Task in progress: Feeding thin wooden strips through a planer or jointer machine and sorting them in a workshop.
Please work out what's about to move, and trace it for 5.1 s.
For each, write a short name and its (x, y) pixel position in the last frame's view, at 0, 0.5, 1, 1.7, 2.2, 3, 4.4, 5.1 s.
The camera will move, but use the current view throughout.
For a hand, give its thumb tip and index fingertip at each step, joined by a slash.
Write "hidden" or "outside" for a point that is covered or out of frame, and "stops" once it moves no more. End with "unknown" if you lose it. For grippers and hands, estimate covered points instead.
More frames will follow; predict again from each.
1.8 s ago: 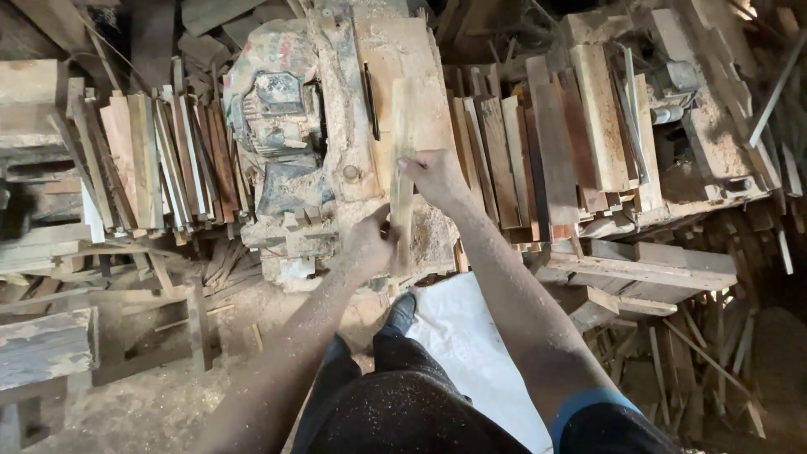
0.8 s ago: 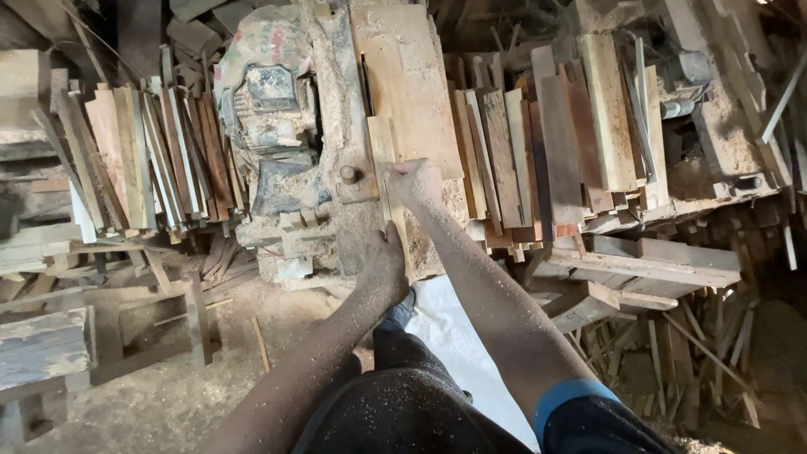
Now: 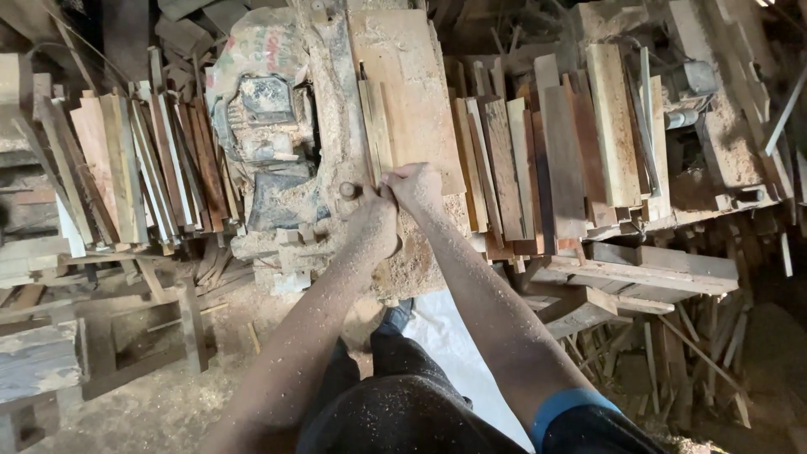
pale thin wooden strip: (377, 149) (380, 164) (423, 194) (428, 175) (433, 164) (428, 168) (195, 158) (86, 152)
narrow beige wooden strip: hidden hidden (439, 200) (491, 143) (487, 147) (494, 152) (482, 154) (482, 154)
left hand: (393, 222)/(384, 190) (414, 252)/(398, 218) (430, 250)/(430, 230) (436, 222)/(418, 197) (446, 208)/(424, 184) (431, 207)/(422, 193) (211, 214)/(208, 202) (118, 208)/(118, 203)
right hand: (381, 178)/(382, 177) (383, 198)/(385, 200) (430, 217)/(431, 213) (484, 175)/(489, 170) (478, 202)/(479, 202) (474, 205)/(480, 198) (220, 230)/(225, 224) (153, 207)/(146, 204)

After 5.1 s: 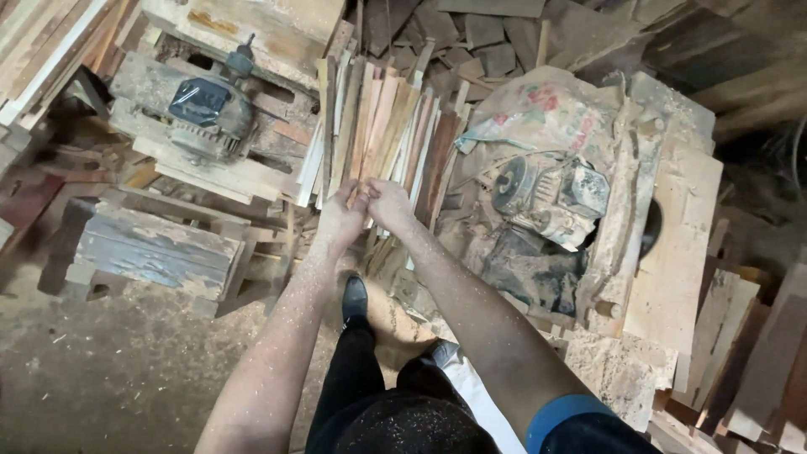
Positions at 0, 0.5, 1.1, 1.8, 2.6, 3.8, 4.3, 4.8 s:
pale thin wooden strip: (361, 129) (352, 149) stops
wide yellowish wooden plank: outside outside outside outside (772, 341) (554, 300) (556, 290) (569, 285)
left hand: (364, 195)/(355, 183) (580, 292)/(576, 265) (757, 404)/(737, 361) (782, 409)/(755, 375) (782, 387)/(751, 343) (570, 384)/(559, 350) (575, 412)/(582, 357) (568, 396)/(577, 352)
right hand: (373, 197)/(364, 188) (549, 267)/(561, 244) (729, 363)/(738, 355) (755, 378)/(772, 386) (722, 406)/(726, 383) (548, 268)/(546, 263) (534, 252)/(534, 248) (546, 250)/(547, 246)

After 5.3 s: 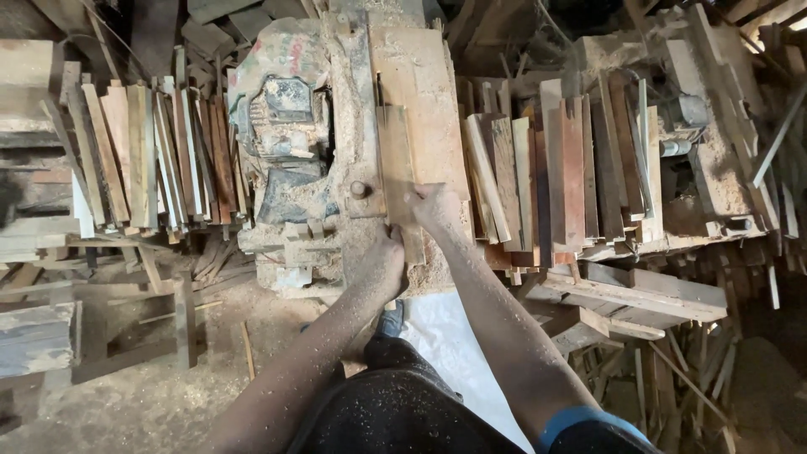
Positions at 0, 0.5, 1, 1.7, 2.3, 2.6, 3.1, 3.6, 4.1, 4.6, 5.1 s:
wide yellowish wooden plank: (398, 183) (397, 169) (393, 155) (394, 144) (415, 238) (423, 167) (401, 223) (400, 214) (404, 194) (397, 167) (398, 188)
left hand: (399, 270)/(395, 231) (404, 252)/(395, 222) (394, 239)/(389, 217) (395, 235)/(394, 204) (406, 262)/(402, 285) (410, 254)/(408, 243) (422, 316)/(392, 262) (401, 310)/(392, 255) (404, 277)/(398, 232) (389, 245)/(392, 213) (406, 262)/(395, 238)
right hand: (400, 194)/(402, 191) (399, 182)/(402, 177) (397, 172)/(398, 168) (393, 161)/(397, 154) (425, 233)/(413, 215) (429, 174)/(428, 182) (403, 210)/(406, 214) (400, 197)/(406, 193) (403, 184)/(408, 180) (391, 181)/(395, 178) (385, 205)/(392, 204)

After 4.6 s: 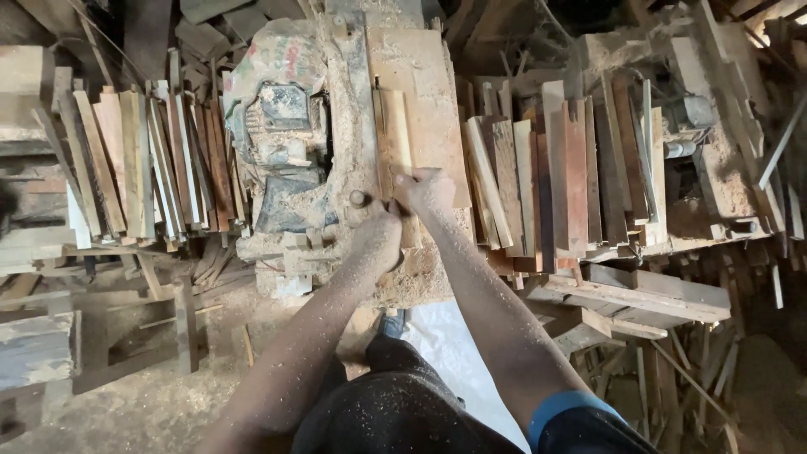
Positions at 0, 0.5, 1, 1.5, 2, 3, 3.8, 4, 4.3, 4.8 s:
wide yellowish wooden plank: (396, 164) (397, 185) (447, 214) (460, 202) (396, 230) (392, 203) (389, 158) (387, 145) (387, 138) (401, 233)
thin brown wooden strip: hidden hidden (426, 206) (436, 176) (445, 171) stops
left hand: (387, 243)/(391, 210) (405, 261)/(394, 236) (432, 273)/(421, 258) (442, 227)/(434, 225) (389, 265)/(384, 264) (385, 295)/(392, 254) (387, 246)/(385, 225) (388, 231)/(387, 211) (387, 219)/(387, 208) (400, 280)/(397, 282)
right hand: (390, 177)/(395, 175) (384, 202)/(392, 201) (449, 219)/(453, 217) (460, 211)/(465, 209) (399, 213)/(400, 213) (392, 183)/(391, 181) (394, 189)/(395, 186) (394, 175)/(394, 173) (390, 162)/(390, 159) (418, 249)/(409, 233)

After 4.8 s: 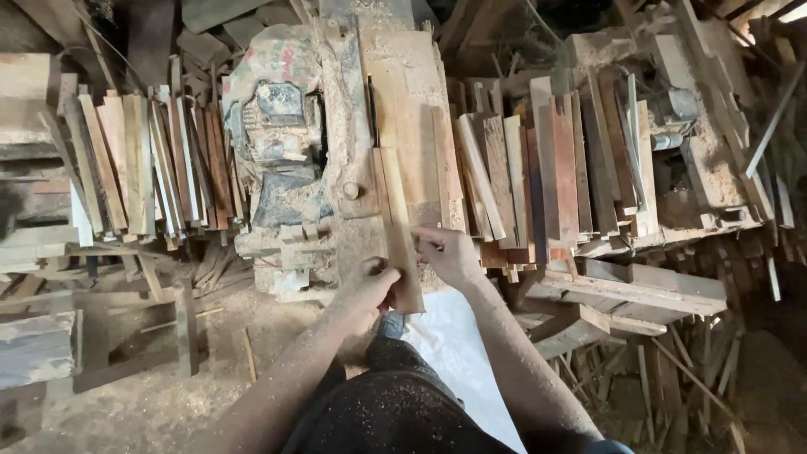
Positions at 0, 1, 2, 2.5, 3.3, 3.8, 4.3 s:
wide yellowish wooden plank: (398, 228) (393, 225) (385, 182) (385, 160) (398, 226) (413, 206) (390, 227)
thin tan wooden strip: hidden hidden hidden hidden (414, 221) (448, 195) (437, 174)
left hand: (398, 273)/(395, 276) (415, 316)/(391, 267) (389, 273)/(383, 218) (382, 238)/(386, 201) (411, 278)/(405, 270) (430, 237)/(424, 226) (395, 270)/(390, 265)
right hand: (416, 244)/(406, 229) (387, 221)/(389, 220) (380, 173)/(386, 169) (383, 185)/(385, 181) (407, 232)/(414, 223) (444, 199)/(451, 191) (384, 236)/(392, 236)

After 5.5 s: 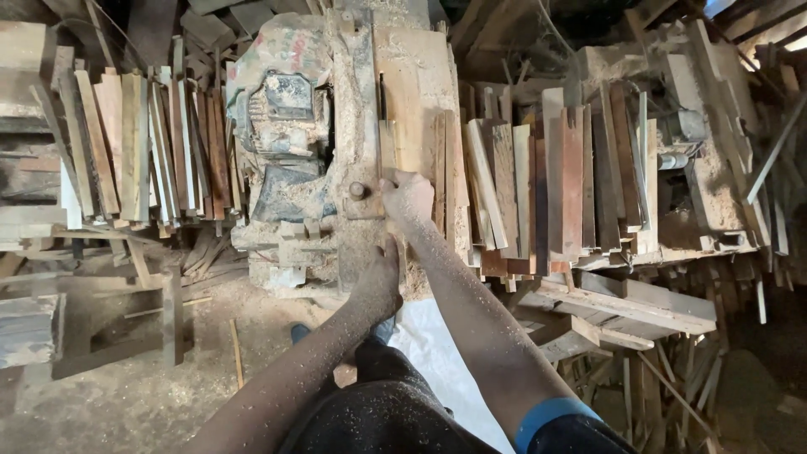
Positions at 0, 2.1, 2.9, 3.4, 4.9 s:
wide yellowish wooden plank: (391, 195) (405, 222) (394, 222) (392, 203) (393, 216)
left hand: (388, 298)/(387, 240) (400, 244)/(399, 259) (413, 312)/(389, 265) (389, 310)/(392, 251) (407, 293)/(388, 271)
right hand: (369, 190)/(375, 192) (409, 229)/(399, 212) (378, 219)/(386, 222) (381, 201)/(387, 205) (397, 254)/(394, 254)

